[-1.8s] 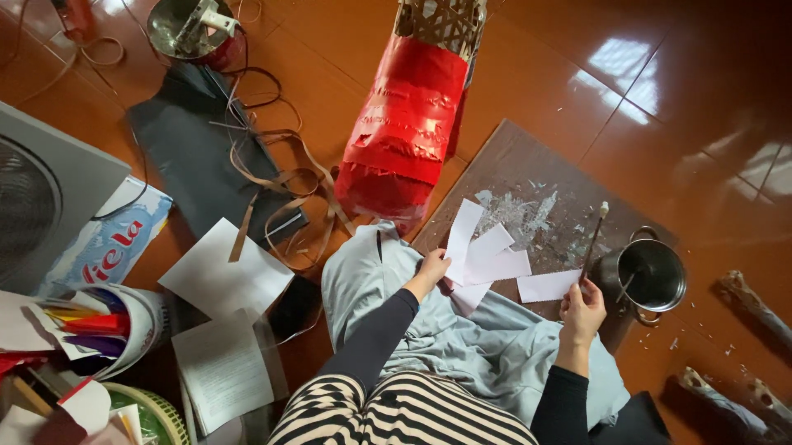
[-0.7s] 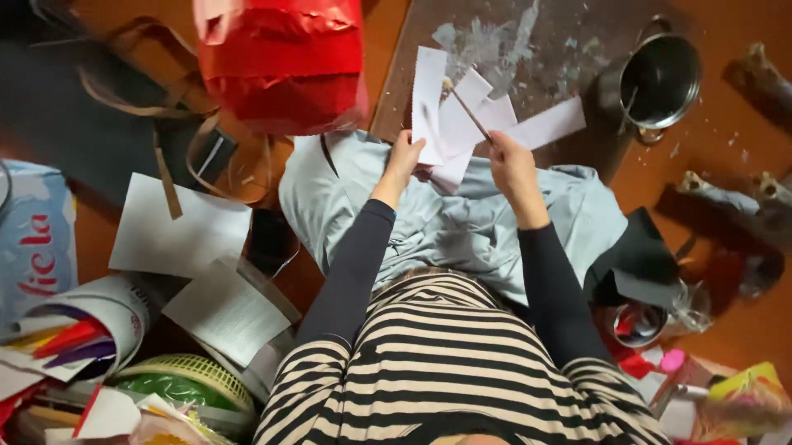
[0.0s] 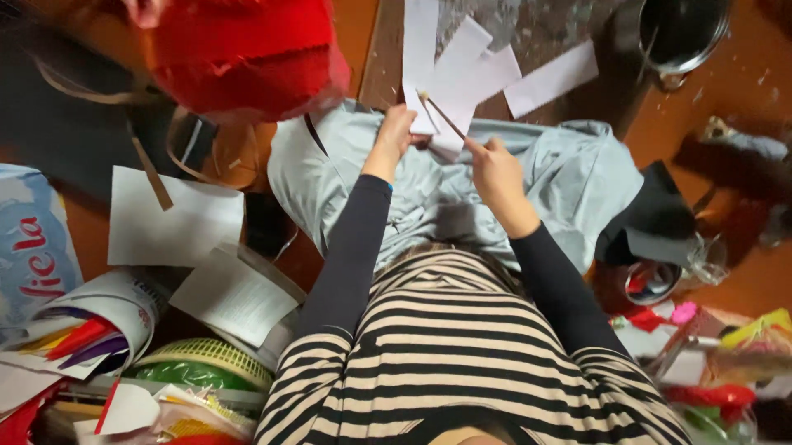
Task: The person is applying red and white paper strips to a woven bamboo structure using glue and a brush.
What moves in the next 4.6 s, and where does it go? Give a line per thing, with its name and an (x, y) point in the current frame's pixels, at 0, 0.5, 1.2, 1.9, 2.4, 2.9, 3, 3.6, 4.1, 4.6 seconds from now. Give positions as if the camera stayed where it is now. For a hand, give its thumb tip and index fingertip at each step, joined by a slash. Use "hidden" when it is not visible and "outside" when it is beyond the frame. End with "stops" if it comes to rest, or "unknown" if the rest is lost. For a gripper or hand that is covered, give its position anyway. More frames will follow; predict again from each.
woven bamboo horse with red paper: (245, 49) (245, 49) (245, 49) (245, 49) (245, 49) (245, 49) (245, 49) outside outside outside
thin wooden glue brush: (445, 119) (466, 152) (455, 35) (567, 49) (634, 33) (667, 86) stops
red and white paper strip: (420, 62) (425, 64) (416, 65) (413, 79) (394, 72) (428, 84) (431, 91) (463, 111) (463, 105) (440, 120)
left hand: (417, 111)/(425, 105) (413, 98)/(425, 95) (408, 103)/(422, 104) (413, 106)/(421, 103) (391, 97)/(407, 85) (386, 68)/(393, 73) (343, 67)/(342, 71) (330, 52)/(319, 42) (354, 104)/(341, 92) (409, 137)/(416, 122)
right hand: (477, 156)/(467, 139) (495, 194)/(488, 178) (471, 81)/(461, 65) (574, 47)/(586, 31) (617, 46)/(634, 29) (475, 100)/(477, 92) (491, 105)/(490, 98) (488, 113)/(491, 105) (477, 116)/(477, 109) (444, 145)/(448, 92)

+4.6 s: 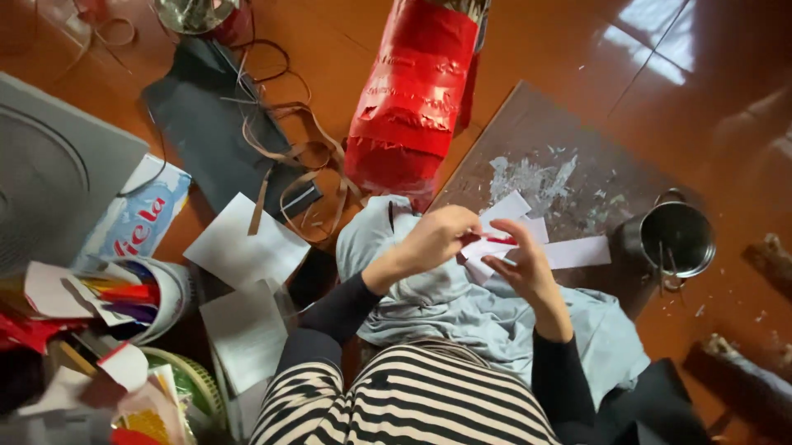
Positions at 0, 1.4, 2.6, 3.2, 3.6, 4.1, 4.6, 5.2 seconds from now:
woven bamboo horse with red paper: (415, 74) (424, 42) (460, 85) (439, 92) (410, 101) (408, 113) (415, 109) (457, 89)
red and white paper strip: (491, 237) (431, 24) (461, 65) (438, 83) (409, 96) (412, 104) (425, 103) (455, 66)
left hand: (466, 240)/(475, 231) (369, 7)/(375, 20) (433, 54)/(456, 58) (401, 93)/(429, 87) (379, 119)/(410, 111) (367, 99)/(405, 85) (348, 73)/(392, 54) (401, 70)/(448, 57)
right hand: (487, 258)/(502, 222) (486, 38)/(471, 37) (529, 63)/(517, 66) (497, 76)/(492, 87) (465, 104)/(462, 74) (463, 114)/(459, 79) (483, 109)/(481, 78) (483, 93)/outside

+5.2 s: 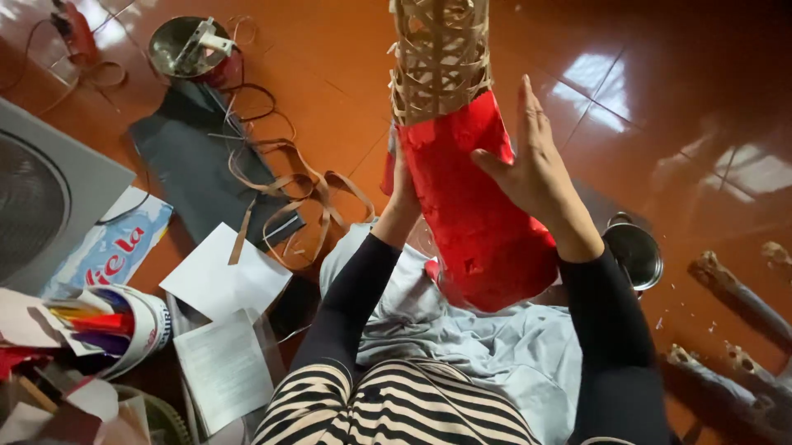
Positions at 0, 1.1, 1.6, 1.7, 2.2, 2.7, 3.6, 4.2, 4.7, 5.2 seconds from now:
woven bamboo horse with red paper: (455, 148) (540, 128) (583, 134) (578, 142) (556, 182) (560, 197) (561, 152) (553, 142) (558, 165) (567, 141)
left hand: (400, 129)/(441, 118) (466, 158)/(459, 131) (469, 155)/(465, 133) (467, 155)/(453, 115) (489, 193)/(490, 173) (486, 198)/(494, 177) (501, 192)/(507, 139) (494, 177)/(517, 141) (498, 176)/(518, 138) (488, 173)/(506, 141)
right hand: (480, 153)/(532, 78) (601, 113)/(710, 106) (687, 114)/(737, 102) unknown

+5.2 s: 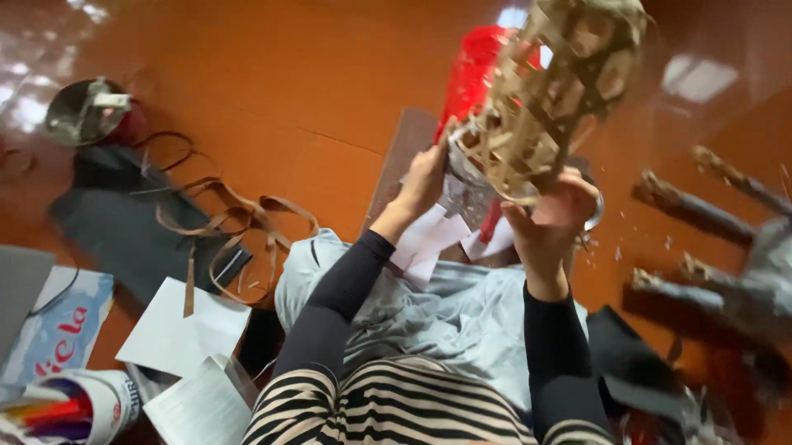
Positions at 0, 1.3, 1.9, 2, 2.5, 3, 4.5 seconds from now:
woven bamboo horse with red paper: (507, 111) (537, 131) (518, 177) (533, 117) stops
thin wooden glue brush: (581, 220) (581, 220) (581, 220) (578, 218) (566, 213) (552, 233) (451, 236)
red and white paper strip: (418, 235) (418, 235) (418, 235) (418, 235) (418, 235) (428, 244) (435, 211)
left hand: (442, 163)/(448, 129) (446, 195)/(447, 188) (445, 213)/(427, 177) (430, 218)/(416, 188) (421, 261)/(406, 248) (424, 260)/(419, 260) (431, 261)/(437, 259)
right hand: (505, 210)/(557, 181) (517, 214)/(524, 199) (512, 228)/(512, 210) (521, 226)/(531, 205) (583, 245)/(586, 237) (565, 262)/(556, 263) (479, 288)/(471, 276)

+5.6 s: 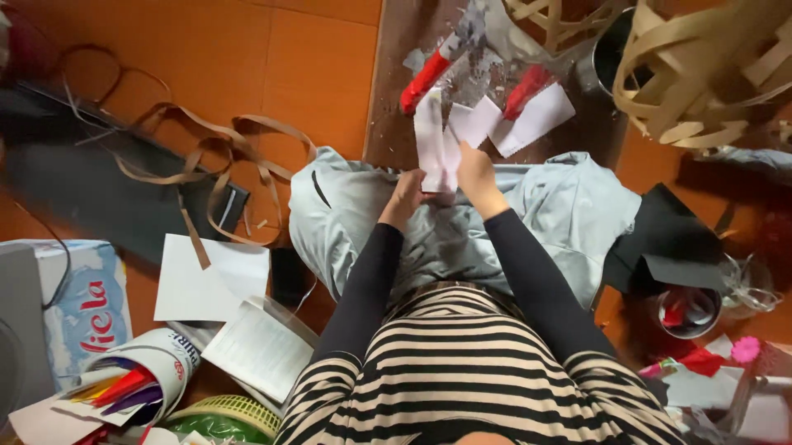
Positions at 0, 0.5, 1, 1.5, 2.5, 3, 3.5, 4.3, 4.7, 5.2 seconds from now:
woven bamboo horse with red paper: (569, 31) (569, 31) (569, 31) (569, 31) outside outside outside (513, 41) (509, 43) (484, 4)
thin wooden glue brush: (450, 130) (588, 138) (600, 103) stops
red and white paper strip: (429, 138) (434, 151) (481, 137) (496, 140) outside outside (520, 2) (478, 30) (482, 34) (428, 23)
left hand: (425, 172)/(426, 176) (420, 161)/(434, 162) (428, 145)/(437, 142) (441, 113)/(442, 95) outside outside (420, 9)/outside (425, 62)/(410, 17) (424, 59)/(418, 22) (416, 89)/(399, 36)
right hand: (464, 154)/(459, 143) (584, 168)/(592, 155) (468, 147)/(465, 134) (478, 144)/(477, 128) outside outside (521, 30)/(529, 6) (493, 69)/(482, 58) (506, 54)/(504, 41) (499, 53)/(499, 32)

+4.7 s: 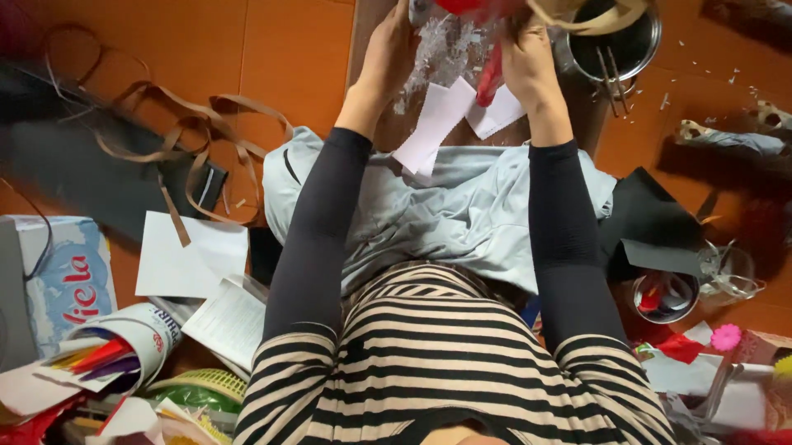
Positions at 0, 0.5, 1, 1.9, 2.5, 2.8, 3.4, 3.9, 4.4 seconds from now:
woven bamboo horse with red paper: (495, 15) outside outside outside stops
thin wooden glue brush: (606, 79) (606, 79) (606, 79) (589, 71) (585, 61) (589, 58) (563, 87) (586, 71) (590, 62)
red and white paper strip: (460, 5) outside (366, 47) (315, 43) stops
red and white paper strip: (436, 125) (436, 125) (436, 125) (422, 133) (420, 134) (413, 128) (417, 134) stops
left hand: (416, 30)/outside (409, 64)/(389, 4) (386, 89)/(392, 85) (399, 154)/(392, 144) (394, 156)/(391, 156) (392, 147)/(387, 149) (398, 155)/(402, 146) (404, 154)/(409, 145) (405, 156)/(410, 143)
right hand: (505, 25)/(503, 9) (498, 23)/outside (512, 47)/(522, 31) (557, 94)/(576, 89) (584, 88)/(597, 68) (593, 85)/(595, 69) (555, 117)/(551, 106) (580, 116)/(571, 110) (566, 112)/(573, 103)

